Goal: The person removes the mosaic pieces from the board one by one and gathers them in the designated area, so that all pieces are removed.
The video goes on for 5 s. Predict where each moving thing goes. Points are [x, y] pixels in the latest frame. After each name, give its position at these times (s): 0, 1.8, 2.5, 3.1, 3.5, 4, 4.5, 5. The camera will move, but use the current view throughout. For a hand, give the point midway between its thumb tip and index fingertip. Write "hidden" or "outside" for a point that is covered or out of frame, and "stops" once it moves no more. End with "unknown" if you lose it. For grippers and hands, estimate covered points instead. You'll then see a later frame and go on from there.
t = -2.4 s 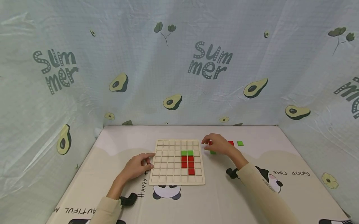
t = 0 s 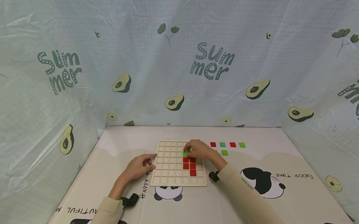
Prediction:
light green square tile: [185, 154] [185, 154] [187, 153] [194, 150] [199, 149] [209, 148] [220, 147] [230, 149]
right hand: [183, 154] [182, 152] [184, 151] [192, 149] [197, 147] [207, 146] [218, 146] [228, 147]

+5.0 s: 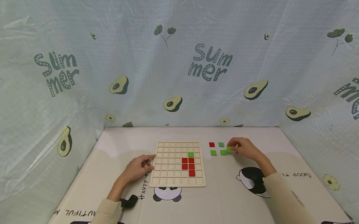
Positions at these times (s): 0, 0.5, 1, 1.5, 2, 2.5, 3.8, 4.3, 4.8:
light green square tile: [229, 149] [234, 152] stops
right hand: [227, 147] [232, 150] [233, 152] [232, 152] [232, 152] [231, 154] [225, 148] [213, 148] [203, 148]

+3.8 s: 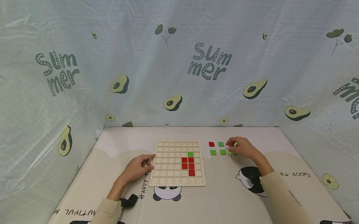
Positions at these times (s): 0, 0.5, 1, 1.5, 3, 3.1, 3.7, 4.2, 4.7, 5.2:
right hand: [225, 147] [213, 147] [203, 147] [195, 148] [188, 153] stops

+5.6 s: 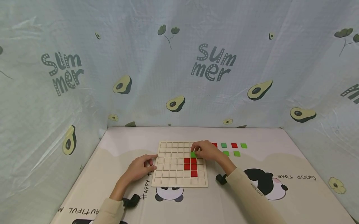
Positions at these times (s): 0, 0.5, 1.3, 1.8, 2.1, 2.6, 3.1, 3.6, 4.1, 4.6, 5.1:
light green square tile: [193, 154] [194, 153] [202, 151] [209, 151] [214, 151] [221, 151] [229, 151] [237, 151] [245, 152] stops
right hand: [191, 153] [192, 151] [200, 149] [207, 149] [211, 149] [219, 149] [227, 149] [235, 149] [243, 150] stops

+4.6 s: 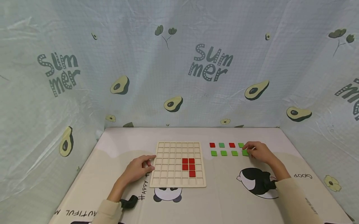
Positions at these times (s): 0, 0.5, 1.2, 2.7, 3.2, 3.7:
right hand: [243, 151] [242, 151] [242, 153] [214, 151] [196, 155] [184, 157]

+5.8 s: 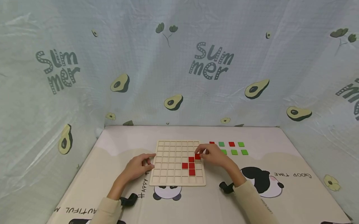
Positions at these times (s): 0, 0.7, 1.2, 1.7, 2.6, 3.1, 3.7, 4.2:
red square tile: [197, 156] [214, 158] [216, 160] stops
right hand: [196, 155] [213, 156] [215, 158] [214, 161] stops

